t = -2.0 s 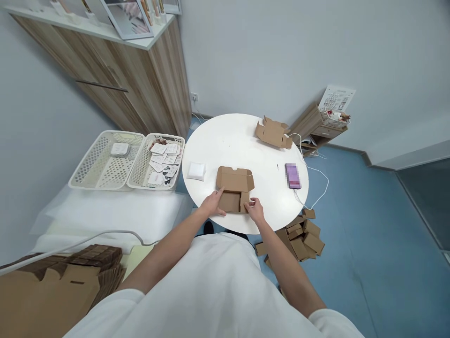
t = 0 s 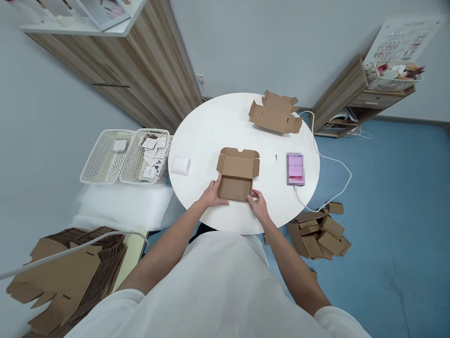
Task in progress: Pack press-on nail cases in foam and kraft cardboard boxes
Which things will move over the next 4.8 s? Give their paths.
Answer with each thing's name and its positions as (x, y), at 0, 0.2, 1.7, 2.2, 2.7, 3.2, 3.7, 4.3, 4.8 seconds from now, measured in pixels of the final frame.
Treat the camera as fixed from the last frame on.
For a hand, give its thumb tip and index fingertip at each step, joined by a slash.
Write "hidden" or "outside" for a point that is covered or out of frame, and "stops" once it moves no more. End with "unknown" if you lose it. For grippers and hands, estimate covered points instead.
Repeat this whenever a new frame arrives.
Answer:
white foam-wrapped nail case: (181, 165) (181, 165) (190, 171) (239, 186) (235, 186) (235, 186) (236, 189) (235, 189) (232, 190)
left hand: (229, 204)/(220, 174) (226, 203)/(214, 175) (180, 177)/(180, 167) (229, 191)/(231, 180) (232, 196)/(228, 184) (232, 196)/(230, 189) (232, 199)/(233, 190) (230, 194)/(232, 185) (219, 164)/(221, 170)
right hand: (249, 196)/(252, 191) (252, 196)/(256, 191) (190, 177)/(195, 171) (242, 195)/(245, 187) (241, 195)/(240, 186) (241, 193)/(239, 187) (251, 193)/(252, 186) (245, 192)/(252, 185) (255, 158)/(250, 165)

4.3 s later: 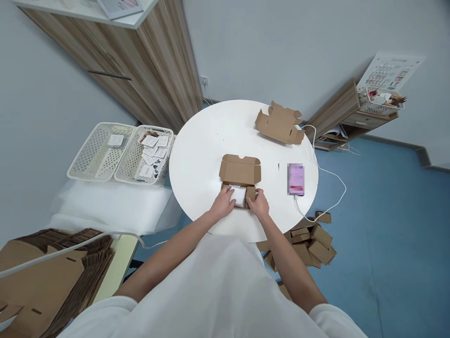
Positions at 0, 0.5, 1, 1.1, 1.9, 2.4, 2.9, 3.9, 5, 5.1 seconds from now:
kraft cardboard box: (240, 182) (239, 183) (238, 193) (238, 195) (235, 198) (235, 196) (227, 203) (222, 203) (221, 199) (222, 199)
left hand: (234, 201)/(236, 192) (224, 169)/(225, 175) (222, 190)/(223, 184) (222, 191)/(223, 186) (216, 180)/(221, 186) (221, 192)/(224, 187) (213, 201)/(210, 190) (208, 199)/(212, 189) (207, 190)/(210, 182) (208, 191)/(210, 184)
right hand: (248, 199)/(255, 192) (262, 166)/(255, 173) (257, 195)/(253, 183) (257, 196)/(253, 185) (253, 199)/(252, 185) (252, 195)/(248, 188) (244, 207)/(246, 197) (242, 205)/(241, 199) (241, 202)/(243, 193) (241, 201)/(241, 196)

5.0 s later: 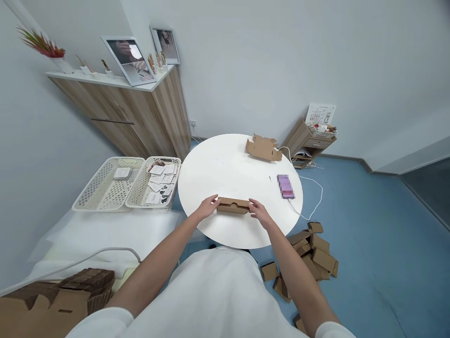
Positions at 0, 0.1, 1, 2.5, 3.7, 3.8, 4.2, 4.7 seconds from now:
left hand: (220, 200)/(219, 196) (220, 201)/(219, 197) (222, 217)/(220, 209) (227, 215)/(225, 208) (340, 258)/(333, 248) (325, 251)/(318, 242) (272, 222)/(267, 219) (207, 227)/(206, 225)
right hand: (250, 204)/(249, 200) (250, 204)/(248, 202) (249, 217)/(251, 212) (249, 219)/(253, 212) (355, 277)/(368, 286) (346, 269)/(356, 275) (305, 234)/(304, 229) (235, 224)/(232, 222)

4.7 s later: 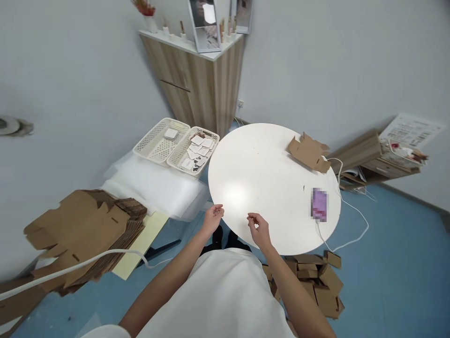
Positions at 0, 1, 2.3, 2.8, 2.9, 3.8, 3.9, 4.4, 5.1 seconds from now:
card of reddish press-on nails: hidden hidden (195, 158) (210, 162) (219, 167) (271, 208) (271, 207) (245, 193) (219, 180)
left hand: (224, 210)/(223, 207) (191, 170)/(191, 170) (189, 159)/(190, 156) (201, 164)/(199, 158) (209, 168)/(210, 165) (266, 207)/(264, 203) (265, 206)/(264, 202) (243, 197)/(240, 183) (214, 185)/(216, 174)
right hand: (250, 219)/(247, 216) (202, 171)/(201, 171) (205, 161)/(200, 157) (216, 162)/(214, 165) (224, 168)/(222, 171) (276, 222)/(280, 204) (276, 219)/(279, 203) (249, 203)/(253, 188) (222, 187)/(224, 175)

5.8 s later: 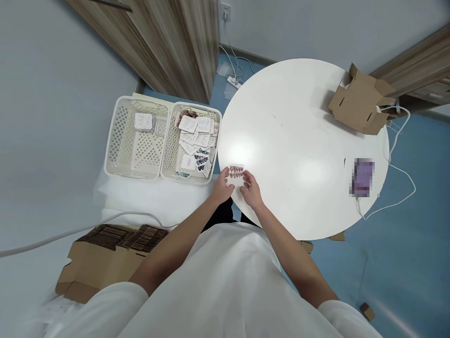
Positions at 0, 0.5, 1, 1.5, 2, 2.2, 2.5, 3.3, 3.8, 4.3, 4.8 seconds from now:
clear plastic hinged case: (160, 125) (160, 125) (160, 125) (160, 125) (160, 125) (160, 125) (160, 125) (153, 133) (141, 171) (206, 247) (304, 234)
left hand: (232, 186)/(228, 167) (232, 180)/(228, 160) (228, 195)/(222, 176) (207, 223)/(203, 210) (158, 225)/(155, 213) (149, 206)/(145, 196) (145, 158)/(144, 155) (141, 141)/(143, 141) (133, 179)/(114, 174) (193, 251)/(164, 216) (302, 249)/(298, 230)
right hand: (242, 188)/(244, 171) (241, 182)/(245, 165) (251, 199)/(250, 187) (241, 220)/(239, 211) (184, 217)/(186, 205) (177, 181)/(175, 171) (161, 128)/(153, 127) (159, 126)/(158, 122) (142, 166)/(145, 158) (218, 254)/(219, 238) (307, 244)/(308, 238)

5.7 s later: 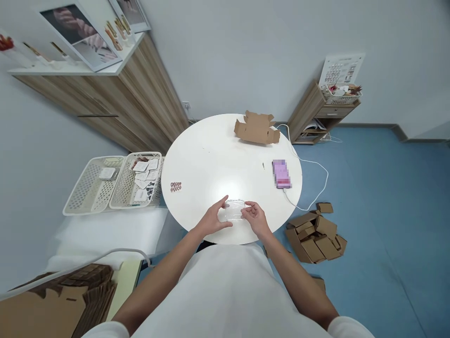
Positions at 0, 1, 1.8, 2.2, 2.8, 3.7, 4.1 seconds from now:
clear plastic hinged case: (234, 210) (237, 211) (239, 209) (237, 207) (236, 201) (234, 199) (234, 198)
left hand: (232, 225)/(228, 197) (235, 224)/(233, 199) (237, 223)/(235, 199) (234, 219)/(231, 196) (230, 219)/(228, 209) (228, 213)/(227, 206) (227, 215)/(226, 206)
right hand: (243, 210)/(246, 204) (243, 223)/(240, 209) (246, 222)/(242, 209) (244, 219)/(241, 204) (243, 189)/(238, 193) (243, 212)/(241, 204) (243, 213)/(241, 205)

